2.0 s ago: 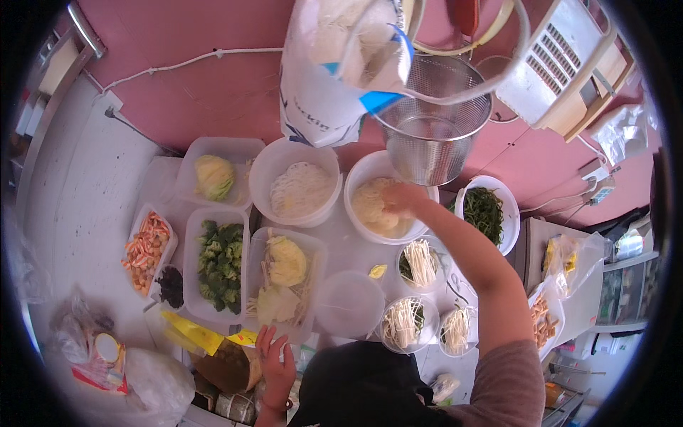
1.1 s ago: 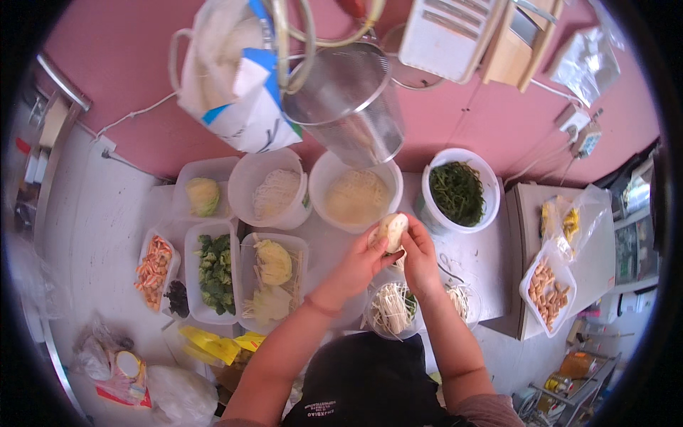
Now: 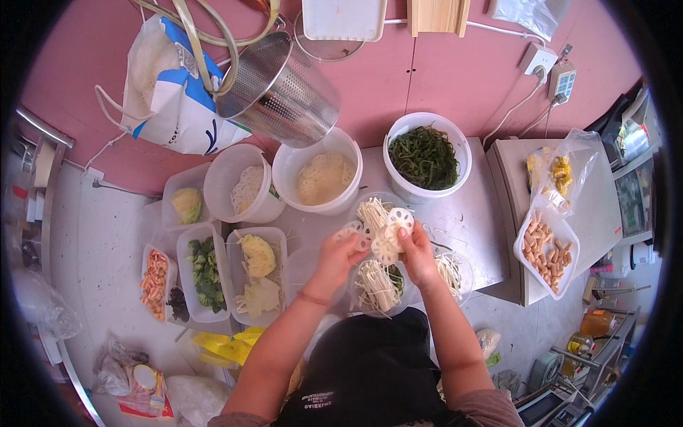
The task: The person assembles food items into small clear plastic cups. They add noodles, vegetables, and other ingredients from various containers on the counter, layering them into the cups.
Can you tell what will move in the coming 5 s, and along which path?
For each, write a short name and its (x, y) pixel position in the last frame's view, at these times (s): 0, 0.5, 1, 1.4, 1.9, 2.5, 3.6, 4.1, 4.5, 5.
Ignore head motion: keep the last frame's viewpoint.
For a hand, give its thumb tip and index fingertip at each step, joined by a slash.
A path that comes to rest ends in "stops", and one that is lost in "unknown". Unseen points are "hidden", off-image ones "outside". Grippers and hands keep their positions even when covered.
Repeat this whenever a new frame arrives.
bunch of lotus root slices: (386, 235) (365, 239) (368, 247) (375, 288) (387, 300) (431, 286) (266, 176) hidden hidden hidden
left hand: (357, 235)/(359, 228) (366, 233)/(364, 225) (365, 238)/(365, 234) (371, 286)/(372, 277) (383, 294)/(385, 286) (430, 281)/(432, 273) (270, 181)/(266, 167) (290, 224)/(287, 212) (274, 309)/(270, 305) (227, 324)/(212, 316)
right hand: (402, 228)/(396, 219) (376, 230)/(373, 237) (377, 239)/(373, 245) (376, 288)/(377, 280) (394, 298)/(390, 294) (450, 286)/(440, 289) (449, 280)/(456, 269) (460, 274)/(464, 275) (394, 248)/(389, 240) (226, 263)/(219, 265)

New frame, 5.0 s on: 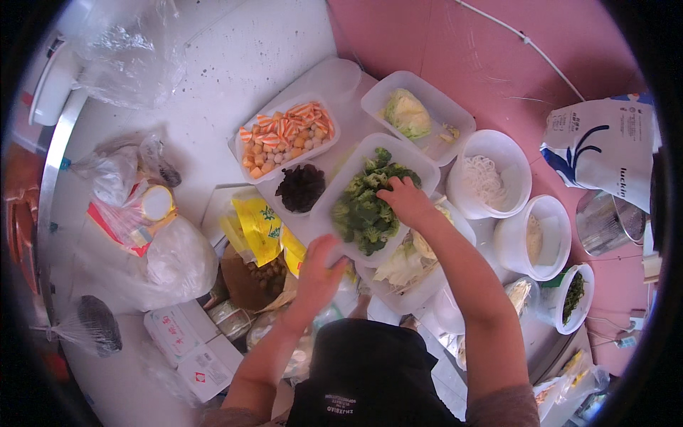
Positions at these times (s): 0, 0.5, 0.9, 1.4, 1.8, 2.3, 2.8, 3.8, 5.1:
handful of broccoli florets: hidden (413, 181) (461, 229) (521, 301) (513, 344) (489, 360) (493, 366) stops
handful of broccoli florets: hidden (359, 199) (348, 206) (456, 310) (459, 326) (448, 333) (504, 372) stops
handful of black wood ear mushrooms: hidden hidden hidden hidden hidden hidden hidden (290, 172) (506, 318)
left hand: (346, 263)/(338, 240) (369, 232)/(373, 201) (353, 220)/(355, 192) (464, 325)/(480, 304) (467, 339)/(478, 325) (466, 348)/(472, 340) (470, 365)/(482, 353) (293, 179)/(293, 167) (509, 306)/(506, 302)
right hand: (394, 204)/(382, 196) (413, 187)/(412, 170) (471, 236)/(472, 220) (524, 308)/(529, 297) (510, 349)/(515, 338) (484, 365)/(489, 355) (496, 373)/(509, 369) (441, 322)/(445, 311) (508, 313)/(508, 308)

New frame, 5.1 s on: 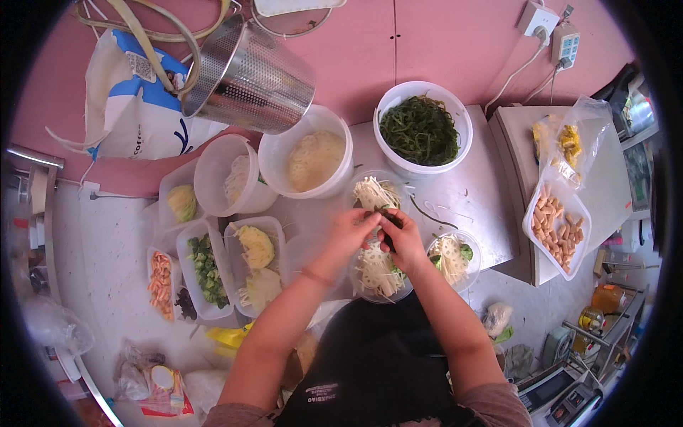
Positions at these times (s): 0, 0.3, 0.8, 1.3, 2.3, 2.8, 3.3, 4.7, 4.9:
handful of black wood ear mushrooms: (388, 224) (383, 252) (421, 261) (405, 276) (466, 283) (464, 284) (293, 303) hidden hidden
left hand: (373, 216)/(371, 213) (376, 250)/(373, 247) (356, 220)/(356, 213) (361, 264)/(364, 258) (360, 282)/(365, 276) (420, 290)/(425, 276) (283, 284)/(292, 278) (202, 363)/(177, 344) (200, 349)/(184, 334)
right hand: (382, 220)/(382, 214) (380, 250)/(381, 245) (427, 241)/(423, 244) (406, 259)/(397, 258) (476, 270)/(472, 261) (468, 268)/(470, 265) (294, 310)/(279, 302) (208, 355)/(207, 330) (195, 374)/(178, 342)

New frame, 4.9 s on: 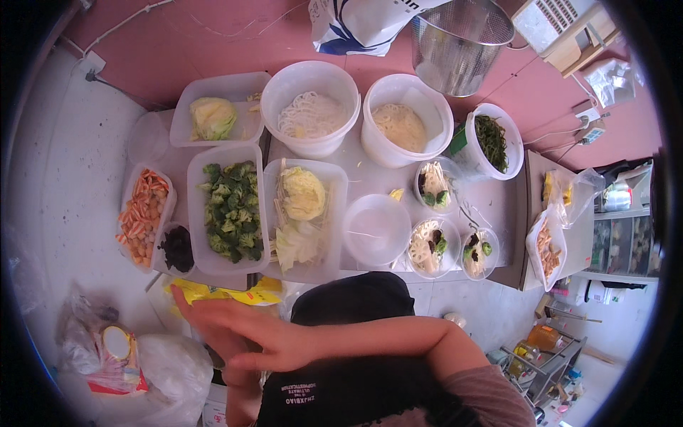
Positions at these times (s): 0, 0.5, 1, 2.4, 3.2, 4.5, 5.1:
handful of white noodles: hidden hidden (319, 131) (506, 150) (437, 179) stops
handful of white noodles: hidden hidden hidden (305, 118) (310, 96) (451, 181) (427, 229)
left hand: (227, 319)/(197, 293) (218, 310)/(206, 293) (235, 344)/(229, 330) (303, 130)/(306, 109) (282, 79)/(287, 68) (452, 164)/(462, 158) (442, 222)/(444, 214)
right hand: (232, 360)/(199, 308) (312, 161)/(310, 136) (330, 144)/(314, 131) (498, 156)/(498, 142) (464, 203)/(462, 196) (440, 242)/(454, 195) (430, 250)/(431, 239)

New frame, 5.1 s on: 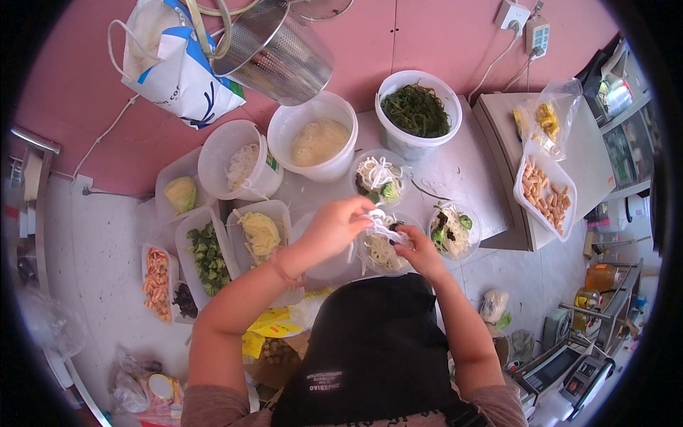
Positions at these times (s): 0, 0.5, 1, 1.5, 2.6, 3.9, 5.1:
handful of white noodles: (382, 226) (394, 241) (395, 241) (389, 247) stops
left hand: (370, 220)/(372, 210) (398, 231)/(403, 223) (404, 216)/(405, 209) (354, 213)/(351, 205) (358, 210)/(358, 209) (376, 227)/(387, 217) (266, 174)/(276, 163)
right hand: (397, 245)/(397, 233) (416, 250)/(418, 227) (414, 241)/(415, 222) (457, 223)/(457, 207) (458, 235)/(461, 224) (426, 228)/(413, 220) (499, 253)/(493, 249)

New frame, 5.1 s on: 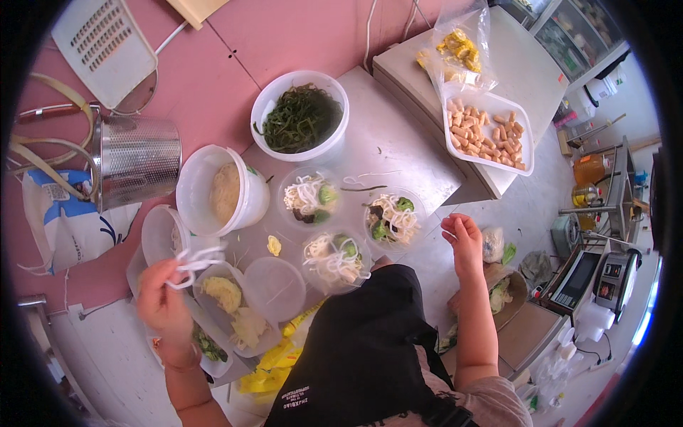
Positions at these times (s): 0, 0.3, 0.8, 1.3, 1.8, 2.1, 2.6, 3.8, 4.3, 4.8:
few strands of white noodles: (196, 264) (373, 224) (398, 222) (398, 222) (398, 222) (398, 222) (398, 222) hidden hidden hidden
clear plastic bag of corn pieces: (457, 51) (457, 51) (457, 51) (453, 66) (457, 69) (463, 65) (460, 64) stops
handful of corn cob slices: hidden hidden hidden hidden hidden hidden hidden (346, 218) (390, 223) (387, 226)
left hand: (173, 273)/(174, 261) (356, 234)/(368, 220) (319, 232)/(322, 220) (328, 282)/(328, 273) (334, 261)/(332, 250) (335, 261)/(333, 250) (340, 276)/(336, 264) (317, 312)/(316, 305) (306, 310)/(306, 304) (312, 299)/(312, 293)
right hand: (458, 218)/(451, 216) (463, 219)/(457, 214) (503, 116)/(496, 107) (463, 61)/(453, 39) (465, 62)/(459, 52) (455, 59)/(449, 47) (452, 57)/(451, 50) (338, 215)/(329, 205) (388, 209)/(385, 198) (463, 139)/(467, 115)

